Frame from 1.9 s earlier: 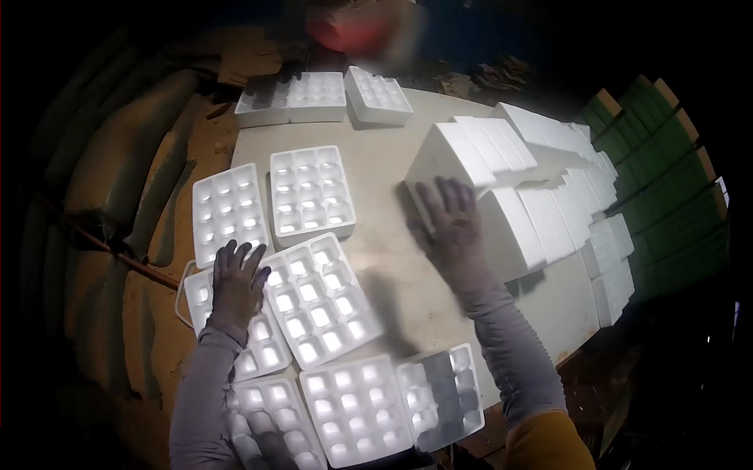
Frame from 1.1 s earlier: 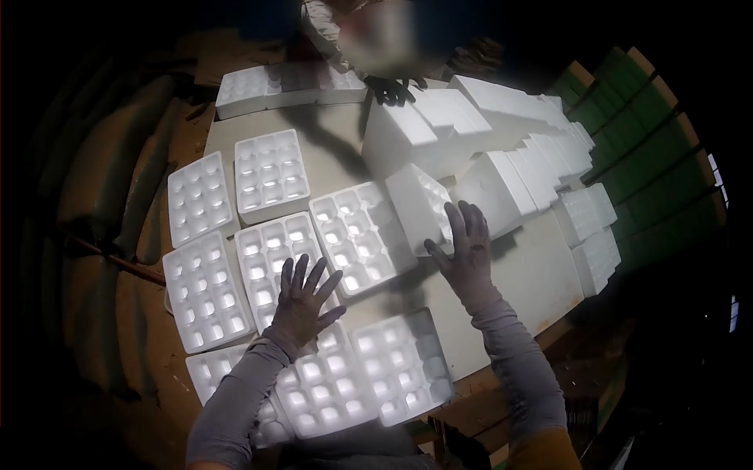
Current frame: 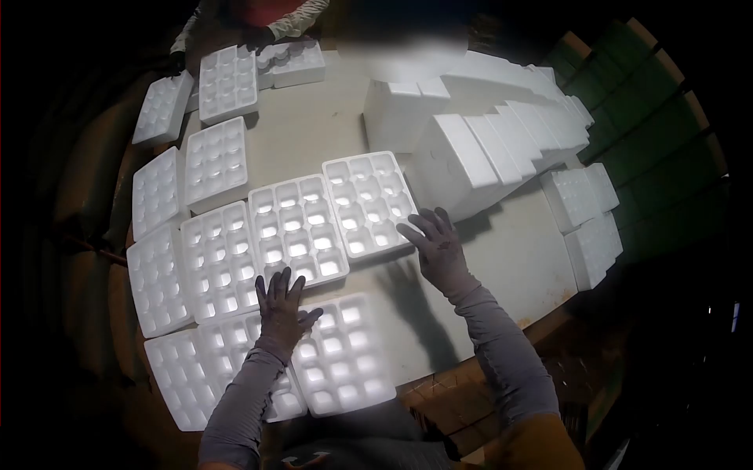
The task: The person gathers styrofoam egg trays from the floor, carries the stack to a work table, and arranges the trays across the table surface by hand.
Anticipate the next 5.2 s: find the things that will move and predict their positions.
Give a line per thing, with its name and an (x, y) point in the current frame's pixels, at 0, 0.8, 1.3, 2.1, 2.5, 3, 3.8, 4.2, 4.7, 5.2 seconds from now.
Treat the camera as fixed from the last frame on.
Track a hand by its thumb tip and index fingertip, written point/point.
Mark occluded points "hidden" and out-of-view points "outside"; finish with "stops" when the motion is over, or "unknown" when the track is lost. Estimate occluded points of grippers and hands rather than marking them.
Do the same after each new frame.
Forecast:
white foam egg tray: (339, 355) (337, 343) (332, 338) (332, 338) (332, 338) (332, 338) (332, 338) (332, 338) (332, 338) hidden
white foam egg tray: (371, 206) (370, 200) (370, 200) (370, 200) (370, 200) (370, 199) (378, 220) (384, 219) (392, 220) (392, 220)
white foam egg tray: (453, 164) (425, 316) (416, 314) (417, 321) stops
white foam egg tray: (488, 153) (488, 153) (503, 249) (481, 299) stops
white foam egg tray: hidden (492, 163) (492, 163) (478, 171) (439, 196) (443, 215) stops
white foam egg tray: hidden hidden (530, 146) (521, 142) (537, 177) (473, 136) (391, 117) (396, 120) (375, 130) (366, 140)
white foam egg tray: hidden hidden hidden hidden (502, 135) (502, 135) (502, 135) (502, 135) (479, 149) (422, 130)
left hand: (319, 313)/(302, 279) (350, 339)/(335, 302) (435, 341)/(425, 307) (505, 171)/(513, 157) (475, 242)/(482, 211) (447, 226)/(436, 199) (445, 249)/(427, 224) (448, 248)/(431, 224) (399, 169)/(381, 152) (361, 172)/(338, 160)
right hand: (418, 245)/(407, 220) (470, 362)/(457, 356) (499, 306)/(494, 277) (527, 164)/(531, 145) (550, 205)/(550, 175) (490, 157)/(480, 140) (413, 138)/(396, 131) (458, 129)/(463, 106) (513, 178)/(523, 134) (458, 149)/(451, 136)

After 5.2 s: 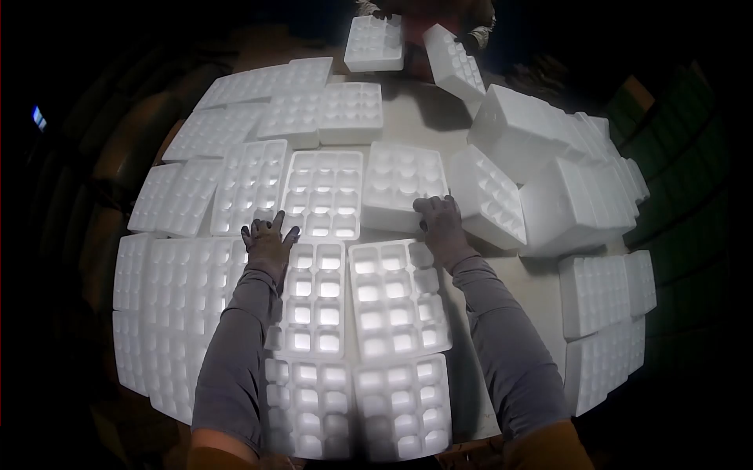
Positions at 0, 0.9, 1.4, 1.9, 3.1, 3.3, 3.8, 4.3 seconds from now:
white foam egg tray: (485, 197) (492, 218) (488, 212) (479, 217) stops
white foam egg tray: hidden (562, 210) (562, 210) (562, 210) (562, 210) (497, 317) (478, 322) (483, 317)
white foam egg tray: hidden hidden hidden (635, 226) (621, 352) (621, 352) (571, 324) (573, 318)
white foam egg tray: hidden hidden hidden (644, 224) (638, 346) (638, 346) (595, 315) (600, 301)
white foam egg tray: hidden hidden hidden (648, 221) (655, 335) (655, 335) (655, 335) (617, 315)
white foam egg tray: hidden hidden hidden (664, 226) (652, 318) stops
left hand: (297, 232)/(281, 213) (410, 260)/(399, 226) (404, 252)/(388, 222) (543, 242)/(525, 208) (554, 412)/(544, 396) (527, 385)/(540, 364) (484, 384)/(488, 371) (575, 358)/(593, 334)
right hand: (425, 222)/(416, 203) (467, 260)/(479, 231) (521, 259)/(515, 242) (628, 246)/(641, 239) (653, 352)/(667, 338) (585, 420)/(612, 393) (553, 376)/(558, 358) (600, 359)/(626, 327)

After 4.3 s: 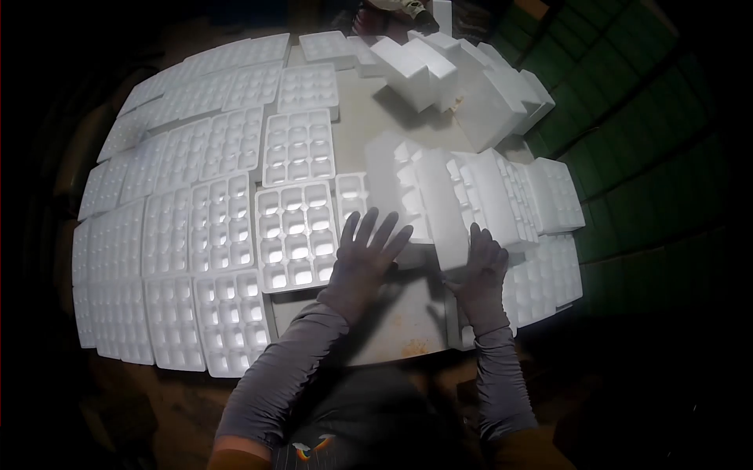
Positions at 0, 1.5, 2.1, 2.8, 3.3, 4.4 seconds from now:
white foam egg tray: (353, 209) (409, 223) (413, 199) (396, 206) (401, 205) hidden
white foam egg tray: (398, 188) (326, 331) (339, 303) (339, 303) (339, 303) hidden
white foam egg tray: (449, 209) (400, 319) (392, 328) (392, 328) (392, 328) hidden
white foam egg tray: (494, 200) (494, 200) (507, 154) (375, 129) (382, 128) hidden
white foam egg tray: hidden hidden hidden (501, 104) (487, 104) (494, 122)
white foam egg tray: hidden hidden hidden (539, 120) (539, 120) (583, 116)
left hand: (388, 264)/(397, 230) (393, 314)/(394, 287) (461, 217)/(451, 204) (414, 221)/(402, 199) (415, 218)/(403, 195) (473, 128)/(473, 120)
right hand: (442, 270)/(471, 225) (477, 292)/(494, 254) (524, 214)/(526, 193) (369, 160)/(366, 150) (487, 119)/(500, 101) (573, 141)/(591, 122)

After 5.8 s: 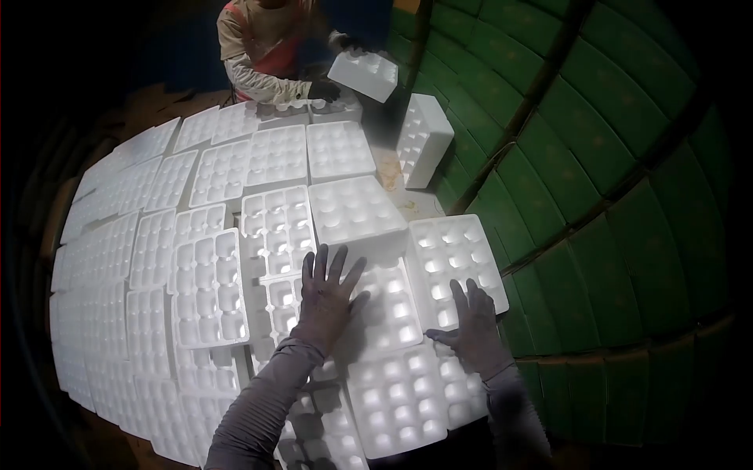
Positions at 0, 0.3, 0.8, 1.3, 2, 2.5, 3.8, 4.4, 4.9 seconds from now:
white foam egg tray: (356, 217) (358, 202) (352, 205) (352, 205) (352, 205) (352, 205) hidden hidden hidden
white foam egg tray: (456, 270) (462, 276) (472, 331) (449, 216) (419, 189) (421, 195) hidden hidden hidden
left hand: (363, 296)/(362, 262) (366, 271)/(364, 244) (413, 339)/(412, 308) (379, 260)/(366, 235) unknown
right hand: (428, 330)/(453, 280) (453, 347)/(458, 322) (482, 409)/(487, 393) (452, 257)/(448, 240) (418, 222)/(415, 216) (421, 251)/(430, 227) outside (442, 360)/(465, 335) (425, 332)/(440, 310)

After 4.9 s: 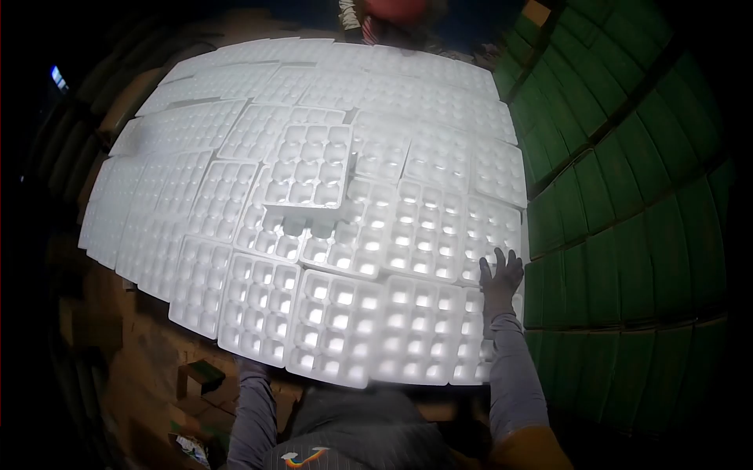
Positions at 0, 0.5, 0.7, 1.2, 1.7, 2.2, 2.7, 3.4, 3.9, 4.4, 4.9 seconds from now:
left hand: (242, 328)/(248, 317) (223, 338)/(229, 322) (224, 328)/(231, 315) (194, 318)/(203, 306) (177, 394)/(173, 381) (89, 332)/(91, 328) (73, 208)/(79, 208) (90, 226)/(92, 218) (85, 208)/(93, 211) (83, 202)/(89, 201) (84, 237)/(88, 222)
right hand: (480, 263)/(496, 250) (448, 273)/(455, 250) (385, 302)/(389, 274) (169, 370)/(158, 349) (149, 319)/(150, 314) (114, 300)/(115, 293) (101, 285)/(108, 283) (91, 284)/(95, 280) (103, 284)/(107, 280) (129, 301)/(137, 300) (174, 324)/(183, 323)

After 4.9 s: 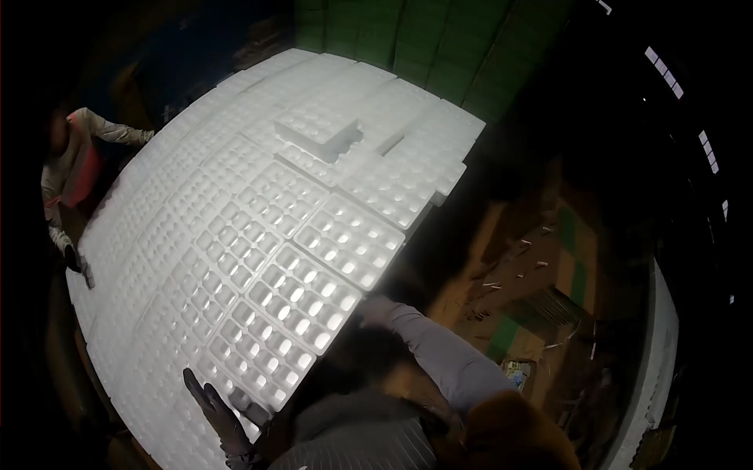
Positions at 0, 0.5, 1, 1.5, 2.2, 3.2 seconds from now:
white foam egg tray: (318, 127) (318, 127) (318, 127) (315, 126) (498, 149) (483, 153)
left hand: (203, 385)/(187, 371) (373, 223)/(363, 197) (380, 202)/(366, 184) (349, 133)/(341, 122) (473, 152)/(470, 135) (440, 164)/(428, 152)
right hand: (364, 320)/(365, 313) (452, 232)/(453, 226) (468, 173)/(469, 175) (449, 107)/(455, 104) (509, 167)/(510, 164) (488, 153)/(491, 159)

